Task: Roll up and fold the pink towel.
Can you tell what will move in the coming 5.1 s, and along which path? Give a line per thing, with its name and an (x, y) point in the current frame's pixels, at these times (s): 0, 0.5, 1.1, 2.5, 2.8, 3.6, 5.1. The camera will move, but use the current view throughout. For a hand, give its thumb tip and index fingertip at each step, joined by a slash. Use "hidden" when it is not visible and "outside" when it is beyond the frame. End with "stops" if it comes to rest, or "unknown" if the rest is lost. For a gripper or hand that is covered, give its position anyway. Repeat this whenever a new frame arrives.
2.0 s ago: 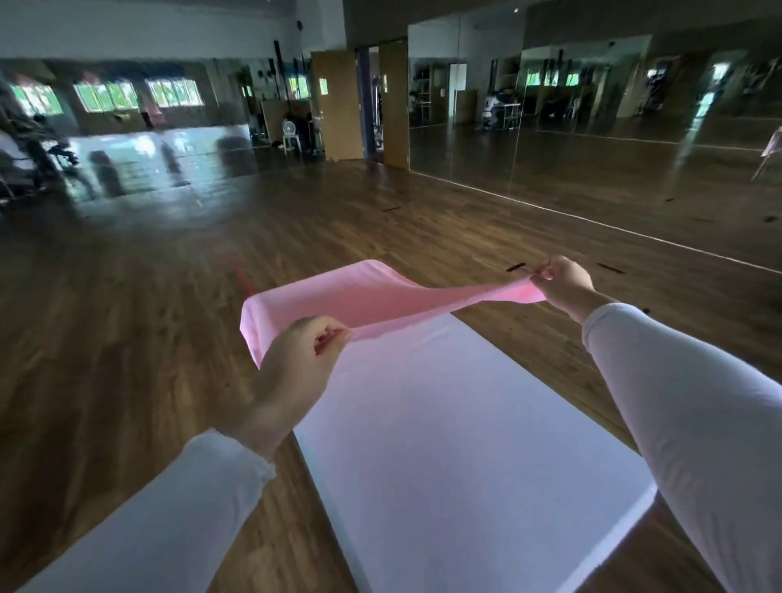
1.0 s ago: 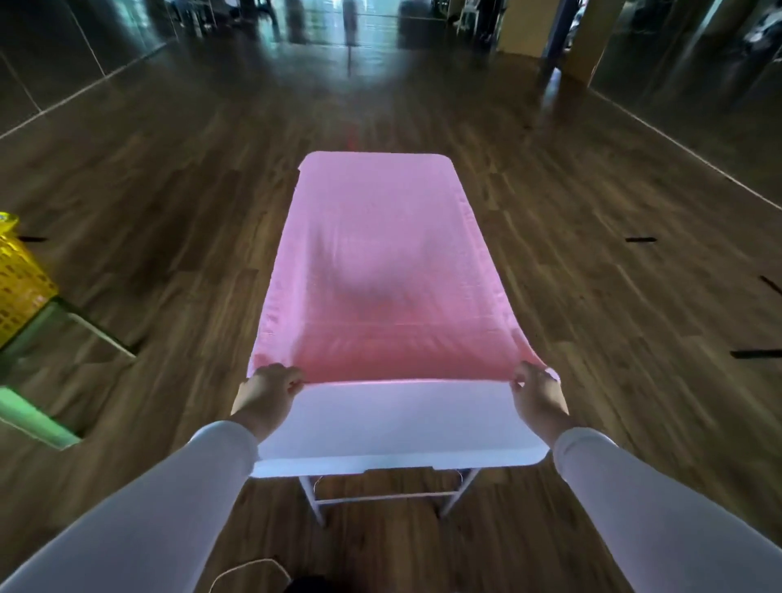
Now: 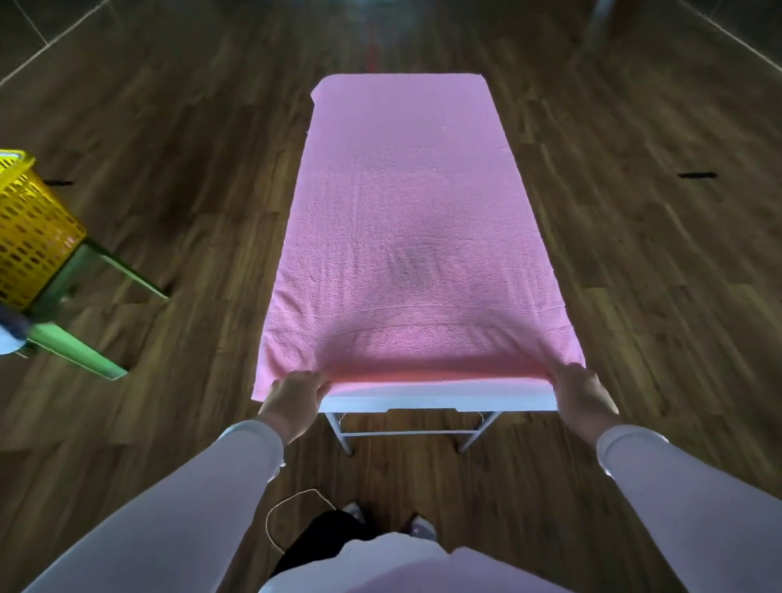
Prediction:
pink towel: (409, 226) (409, 230) (437, 228) (452, 225) (434, 228) (401, 233) (428, 223)
left hand: (328, 382)/(326, 382) (357, 391)/(370, 371) (414, 392)/(411, 386) (447, 391)/(448, 368) (358, 401)/(362, 365) (248, 383)/(249, 364) (435, 377)/(444, 361)
right hand: (557, 377)/(549, 359) (541, 379)/(545, 376) (557, 394)/(564, 395) (518, 397)/(493, 379) (477, 405)/(442, 372) (465, 407)/(432, 369) (547, 388)/(534, 371)

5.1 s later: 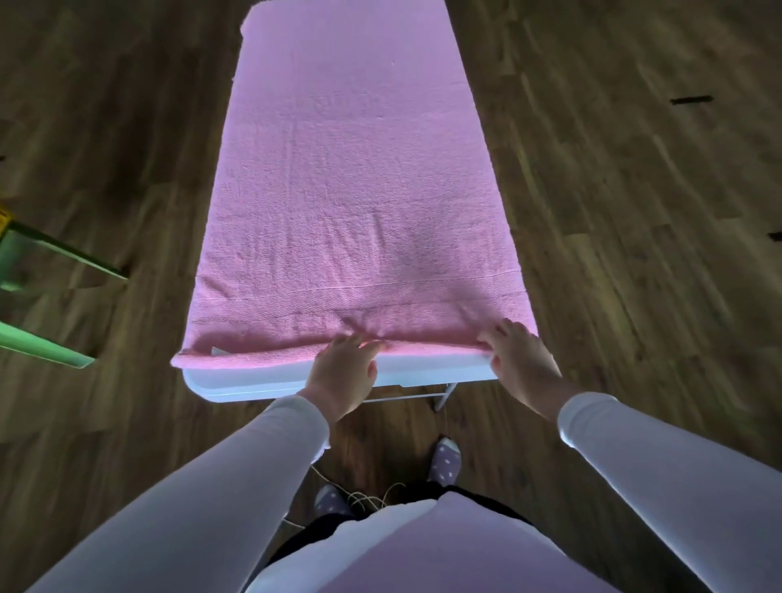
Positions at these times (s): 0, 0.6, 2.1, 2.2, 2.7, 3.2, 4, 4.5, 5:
pink towel: (354, 183) (376, 178) (332, 189) (326, 191) (320, 189) (338, 182) (358, 175) (371, 174) (385, 172)
left hand: (374, 358)/(385, 339) (377, 342)/(375, 336) (187, 362)/(192, 357) (182, 357)/(186, 356) (197, 368)/(201, 348) (279, 346)/(282, 327) (367, 324)/(366, 321) (369, 318)/(362, 314) (372, 318)/(366, 311)
right hand: (496, 359)/(483, 342) (554, 332)/(542, 331) (395, 360)/(379, 332) (397, 360)/(380, 335) (403, 361)/(396, 329) (428, 340)/(424, 322) (522, 339)/(513, 323) (537, 334)/(533, 329) (542, 331)/(550, 335)

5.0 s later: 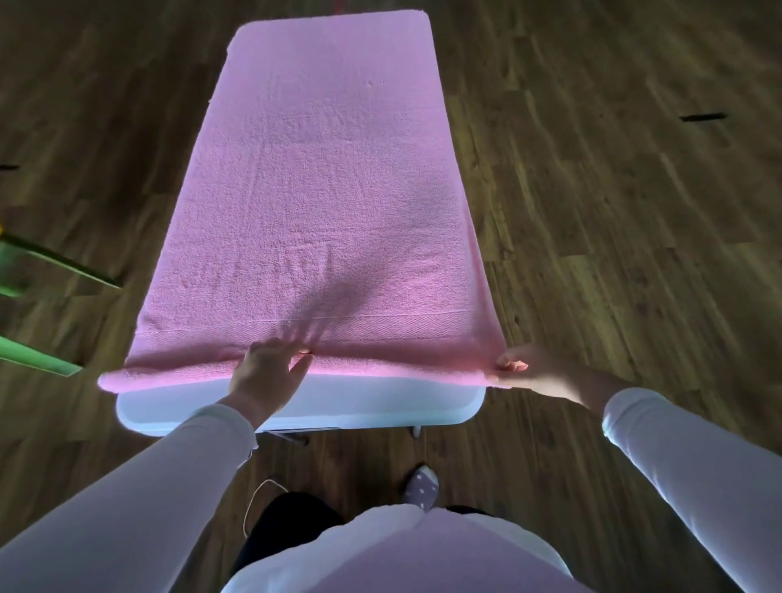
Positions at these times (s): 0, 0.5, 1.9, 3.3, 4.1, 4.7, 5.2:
pink towel: (324, 205) (323, 206) (309, 206) (275, 205) (301, 192) (298, 172) (295, 165)
left hand: (309, 356)/(306, 347) (312, 358)/(306, 342) (278, 394)/(283, 361) (207, 389)/(213, 365) (199, 366)/(199, 335) (197, 347)/(203, 324) (212, 315)/(213, 301)
right hand: (487, 378)/(497, 382) (493, 389)/(487, 372) (379, 382)/(366, 358) (406, 400)/(412, 362) (430, 348)/(429, 333) (430, 327)/(427, 312) (411, 309)/(413, 293)

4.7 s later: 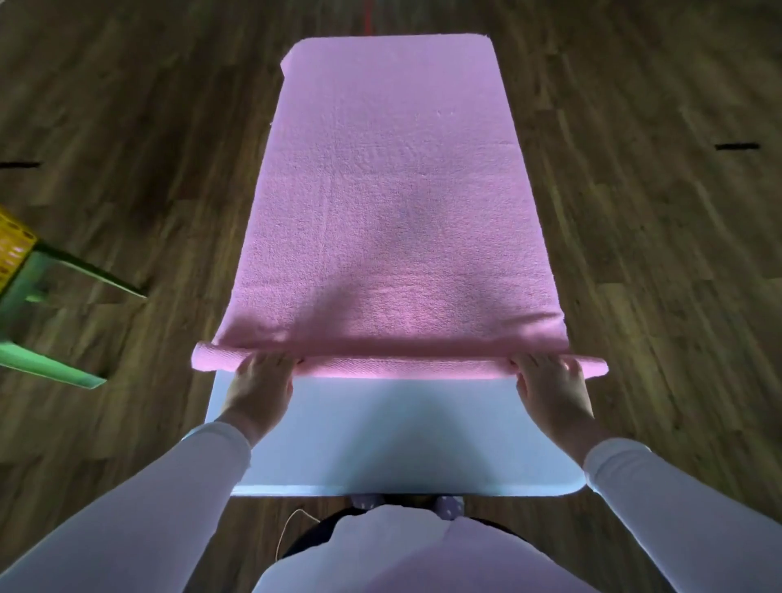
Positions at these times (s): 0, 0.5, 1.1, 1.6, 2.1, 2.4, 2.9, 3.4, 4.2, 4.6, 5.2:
pink towel: (393, 218) (391, 210) (391, 208) (390, 212) (390, 204) (391, 217) (388, 226) (387, 221) (389, 239) (388, 224) (390, 230)
left hand: (279, 399)/(285, 374) (296, 365)/(296, 350) (287, 351)/(283, 341) (296, 330)/(286, 319) (292, 331)/(293, 319) (316, 346)/(311, 328) (322, 348)/(309, 341) (313, 346)/(306, 335) (326, 352)/(314, 346) (321, 344)/(317, 322) (322, 333)/(315, 316)
right hand: (529, 388)/(524, 371) (509, 369)/(510, 350) (529, 355)/(524, 337) (516, 329)/(525, 317) (497, 323)/(504, 318) (507, 326)/(510, 313) (485, 348)/(503, 352) (494, 345)/(496, 331) (493, 353)/(504, 348) (494, 334)/(496, 318) (497, 339)/(493, 318)

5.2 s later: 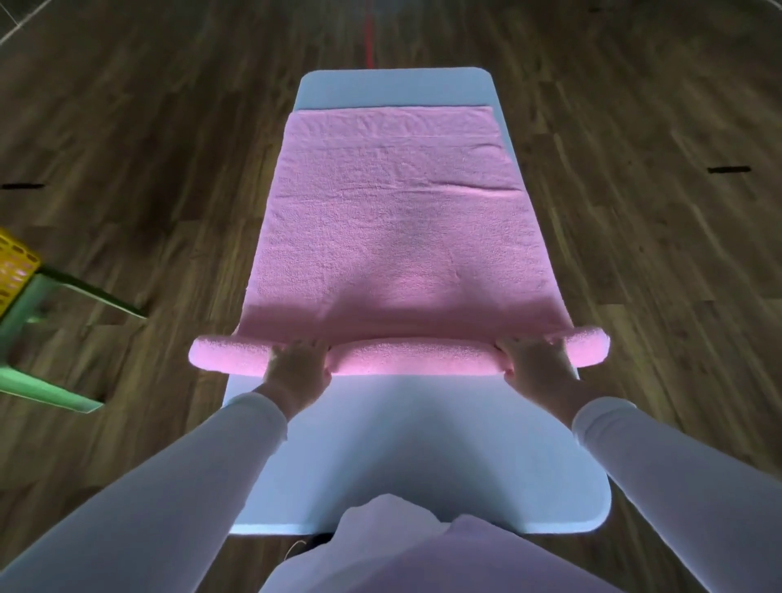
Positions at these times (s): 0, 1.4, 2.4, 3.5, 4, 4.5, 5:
pink towel: (398, 259) (395, 294) (399, 299) (399, 323) (399, 320) (404, 331) (403, 324)
left hand: (330, 363)/(322, 345) (318, 341)/(315, 331) (319, 376)/(310, 356) (331, 358)/(327, 351) (327, 362)/(328, 330) (325, 359)/(321, 320) (327, 329)/(317, 309)
right hand: (507, 369)/(503, 348) (499, 329)/(500, 316) (507, 367)/(497, 350) (509, 362)/(502, 351) (511, 351)/(509, 326) (503, 369)/(507, 327) (498, 326)/(507, 304)

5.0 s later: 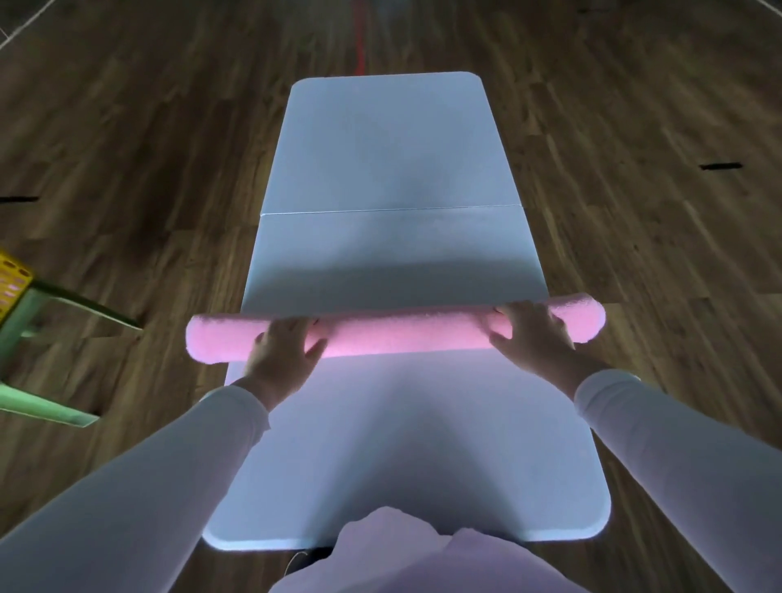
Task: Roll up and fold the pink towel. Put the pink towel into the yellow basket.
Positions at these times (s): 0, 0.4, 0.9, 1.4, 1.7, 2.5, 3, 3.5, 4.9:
pink towel: (397, 333) (398, 310) (396, 331) (405, 442) (408, 439) (396, 446) (395, 429) (395, 419) outside
left hand: (321, 340)/(310, 320) (307, 308)/(306, 290) (323, 354)/(323, 317) (332, 440)/(348, 396) (271, 422)/(280, 370) (327, 469)/(313, 402) (352, 453)/(336, 374) (350, 495)/(348, 379) outside
right hand: (493, 333)/(501, 310) (490, 324)/(493, 291) (492, 345)/(480, 310) (480, 397)/(454, 356) (474, 379)/(485, 327) (383, 417)/(344, 396) (406, 423)/(386, 381) (471, 442)/(433, 345) (30, 540)/outside

